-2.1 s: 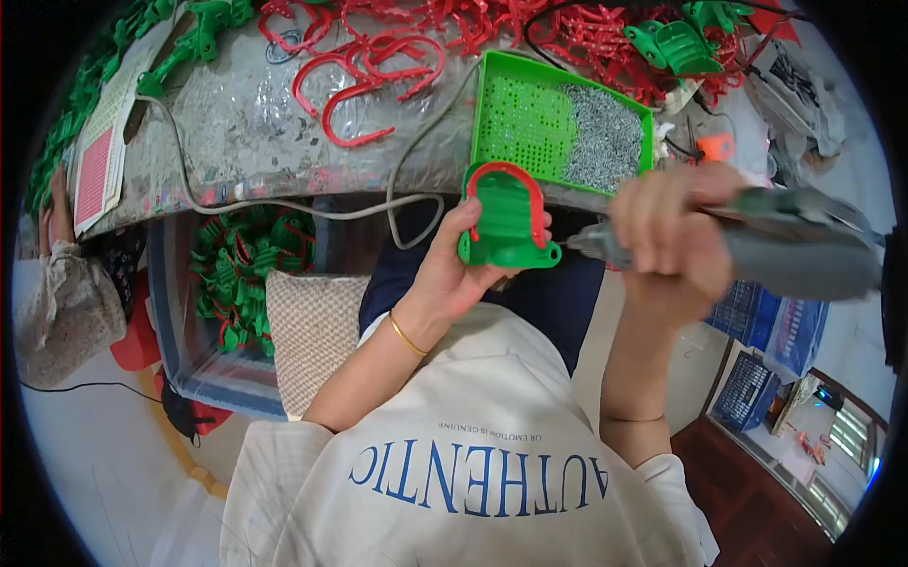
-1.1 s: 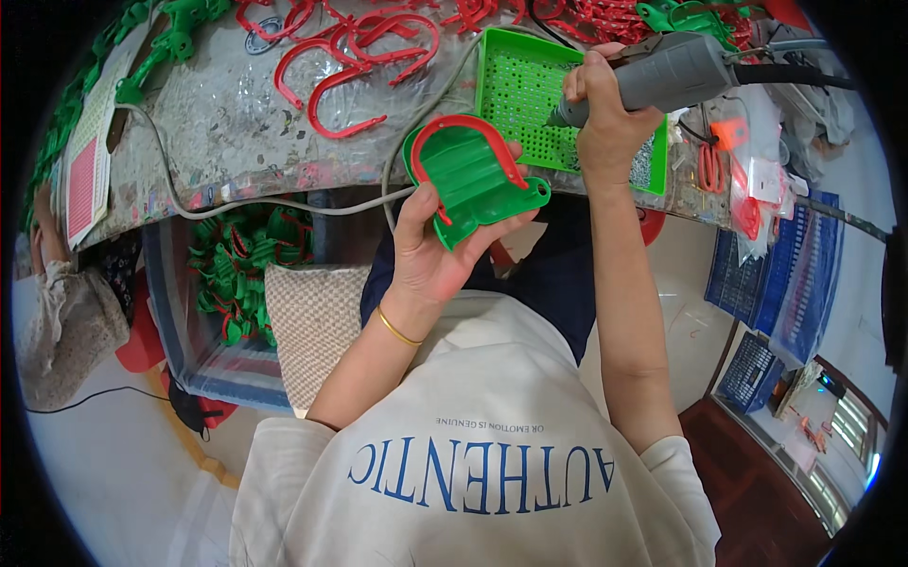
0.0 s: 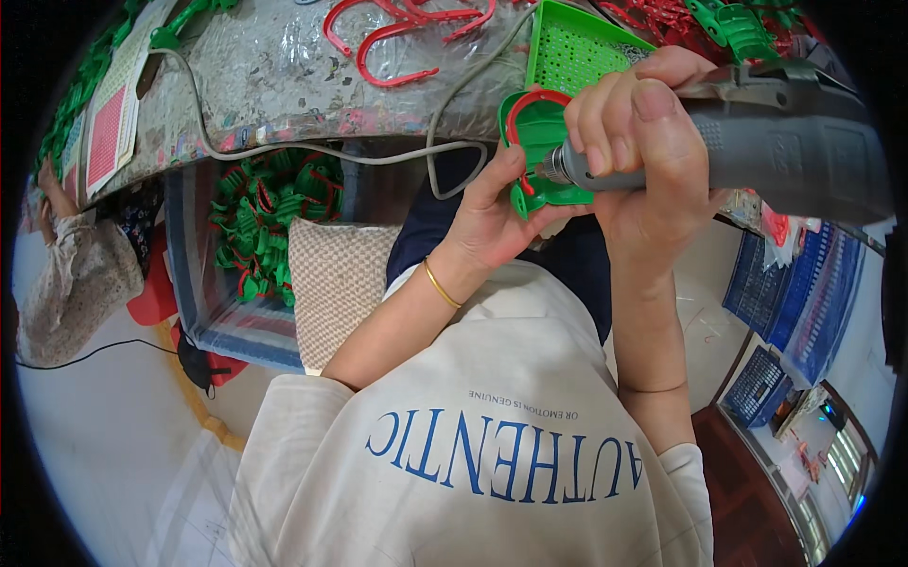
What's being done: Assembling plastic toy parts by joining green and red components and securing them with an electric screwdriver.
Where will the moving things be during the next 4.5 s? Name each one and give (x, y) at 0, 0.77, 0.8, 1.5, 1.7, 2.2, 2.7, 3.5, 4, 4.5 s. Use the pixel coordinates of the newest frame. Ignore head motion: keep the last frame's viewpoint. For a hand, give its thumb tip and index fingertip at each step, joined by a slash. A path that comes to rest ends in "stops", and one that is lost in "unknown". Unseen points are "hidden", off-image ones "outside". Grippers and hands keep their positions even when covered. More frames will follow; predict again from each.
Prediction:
green toy jaw with red teeth attached: (539, 149) (445, 198) (420, 194) hidden hidden hidden hidden hidden hidden hidden
green plastic jaw shell: (173, 28) (173, 28) (173, 28) (173, 28) (173, 28) (173, 28) (174, 18) outside (544, 143) (454, 189)
green plastic jaw shell: hidden hidden hidden outside outside outside (272, 13) stops
left hand: (511, 143)/(549, 117) (430, 187)/(410, 126) (409, 184)/(389, 133) (233, 48)/(199, 39) outside outside outside outside (440, 222)/(408, 162) (379, 161)/(456, 135)
right hand: (654, 95)/(637, 60) (808, 370)/(823, 232) (826, 374)/(846, 249) unknown

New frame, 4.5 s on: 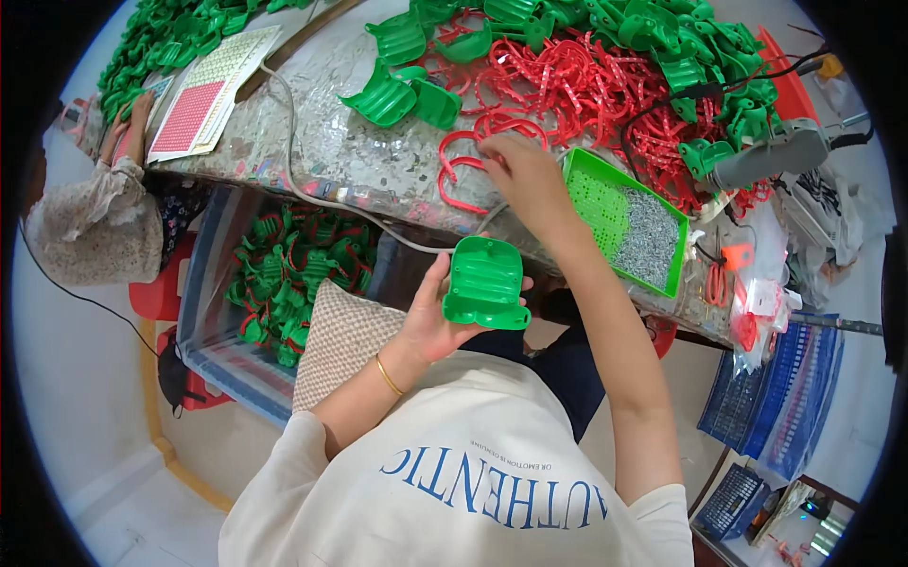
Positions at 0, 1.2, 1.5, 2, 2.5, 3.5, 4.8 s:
gray electric screwdriver: (769, 157) (769, 157) (769, 157) (769, 157) (769, 157) (765, 135) (677, 190)
green plastic jaw shell: (485, 283) (506, 252) (528, 265) (542, 271) (537, 272) (567, 294) (573, 287)
red U-shaped teeth strip: (504, 137) (544, 253) (547, 255) (549, 260) (541, 258) (564, 276) (568, 276)
left hand: (440, 246)/(497, 242) (470, 240)/(507, 221) (503, 262)/(517, 226) (525, 278)/(524, 227) (535, 290)/(525, 223) (535, 276)/(578, 284) (541, 275)/(582, 288)
right hand: (487, 165)/(488, 146) (561, 238)/(555, 233) (558, 250)/(556, 244) (563, 252)/(563, 246) (559, 255)/(561, 251) (764, 141)/(767, 126) (626, 183)/(634, 175)

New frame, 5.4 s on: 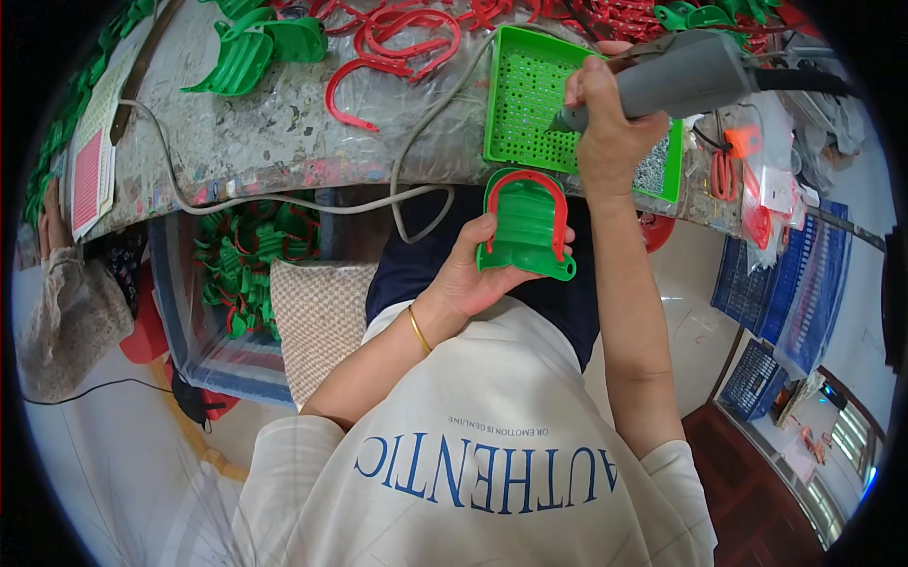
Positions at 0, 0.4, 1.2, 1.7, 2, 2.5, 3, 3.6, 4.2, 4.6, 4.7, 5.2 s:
gray electric screwdriver: (667, 82) (709, 145) (683, 224) (696, 132) (657, 115) (662, 126) (692, 265) (676, 287) (703, 133) (650, 104) (647, 105) (641, 109)
red U-shaped teeth strip: (526, 197) (528, 199) (526, 210) (519, 205) (517, 202) (515, 198) (510, 197) (516, 197) (518, 209) (511, 205) stops
right hand: (589, 62)/(598, 49) (619, 96)/(629, 69) (613, 137)/(632, 110) (622, 89)/(633, 67) (584, 89)/(595, 72) (598, 94)/(610, 79) (633, 193)/(644, 152) (624, 210)/(636, 174) (615, 99)/(628, 72) (567, 89)/(576, 70) stops

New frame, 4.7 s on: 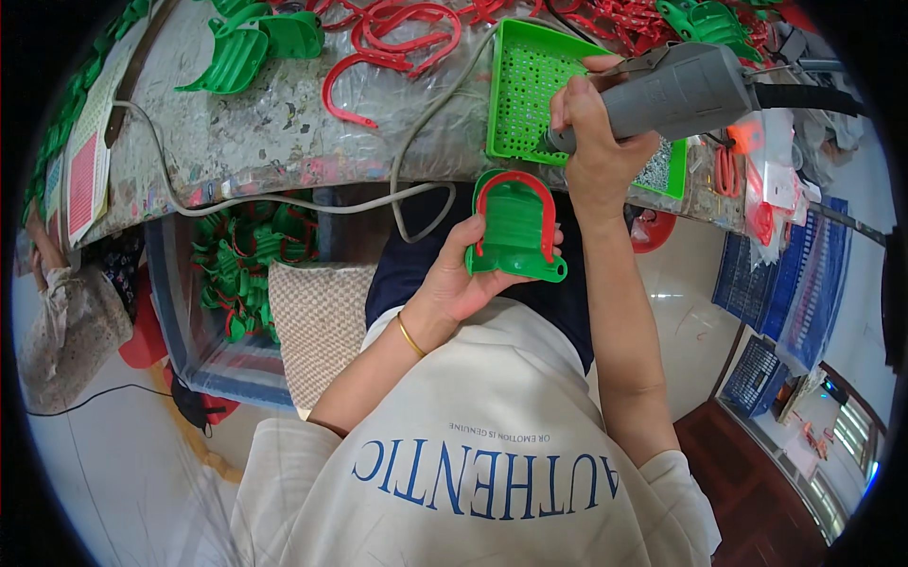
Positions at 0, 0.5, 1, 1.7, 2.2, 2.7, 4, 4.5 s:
gray electric screwdriver: (660, 96) (657, 102) (682, 197) (654, 239) (663, 254) (792, 130) hidden hidden
green plastic jaw shell: (515, 227) (514, 227) (514, 226) (507, 239) (493, 243) hidden hidden hidden
green plastic jaw shell: (227, 62) (227, 62) (227, 62) (227, 62) (227, 62) (227, 62) (396, 167) (322, 165)
right hand: (573, 82)/(582, 63) (575, 79)/(585, 63) (600, 159)/(612, 91) (549, 204)/(565, 155) (732, 238)/(736, 140) (819, 93)/(806, 63) (447, 238)/(445, 213) (339, 188)/(329, 163)

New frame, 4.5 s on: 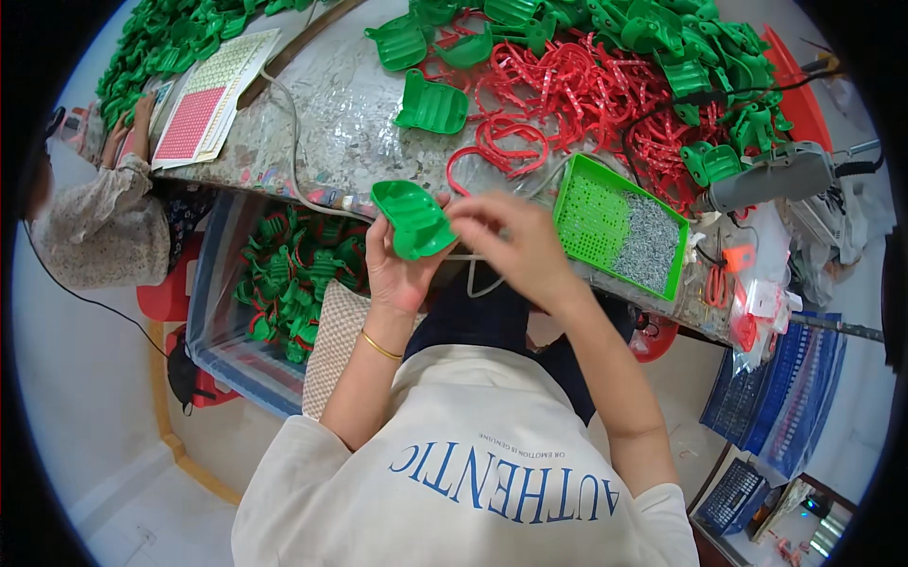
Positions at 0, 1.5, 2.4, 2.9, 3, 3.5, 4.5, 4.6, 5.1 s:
gray electric screwdriver: (770, 180) (770, 180) (770, 180) (770, 180) (770, 180) (770, 180) (699, 225) (680, 223) (663, 216)
green plastic jaw shell: (413, 218) (502, 212) (546, 237) (551, 247) (553, 248) (536, 271) (550, 308) stops
red U-shaped teeth strip: (514, 146) (511, 195) (564, 224) (558, 229) (559, 230) (547, 241) (563, 283) stops
left hand: (380, 213)/(418, 189) (462, 204)/(513, 190) (530, 240)/(540, 203) (551, 266)/(541, 201) (554, 268)/(542, 201) (513, 249)/(565, 251) (532, 284)/(578, 293) stops
right hand: (459, 234)/(456, 216) (530, 221)/(536, 203) (581, 229)/(580, 228) (578, 235)/(578, 235) (578, 236)/(579, 237) (589, 254)/(595, 246) (661, 195)/(668, 186) (639, 197)/(646, 188) (620, 194)/(627, 187)

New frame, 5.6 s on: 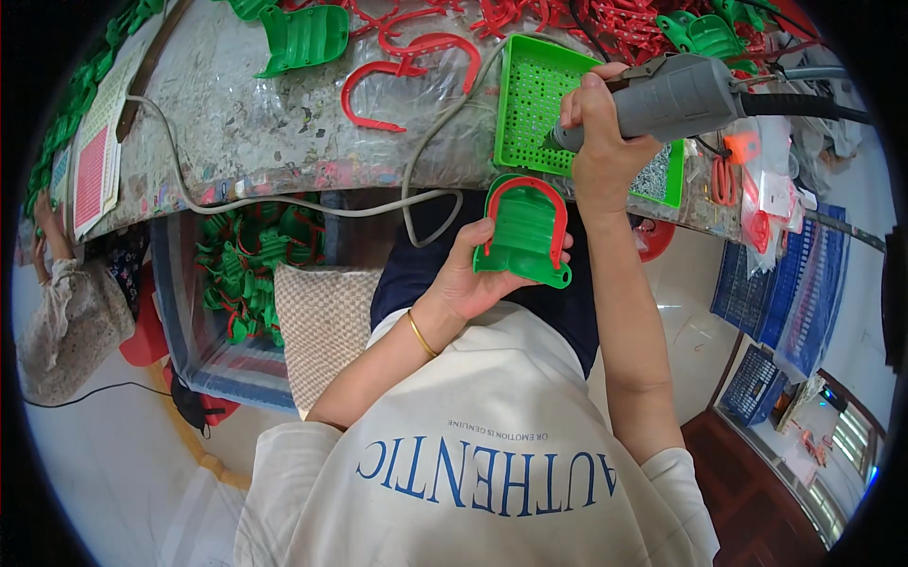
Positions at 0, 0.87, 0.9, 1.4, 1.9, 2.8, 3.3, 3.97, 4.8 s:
gray electric screwdriver: (655, 103) (694, 152) (693, 151) (703, 167) (655, 93) (710, 137) (721, 243) (716, 286) (651, 96)
right hand: (585, 77)/(593, 69) (616, 115)/(619, 94) (614, 115)/(617, 95) (631, 125)/(631, 96) (580, 70)/(588, 53) (679, 98)/(653, 73) (656, 202)/(655, 166) (660, 242)/(657, 202) (576, 73)/(583, 58)

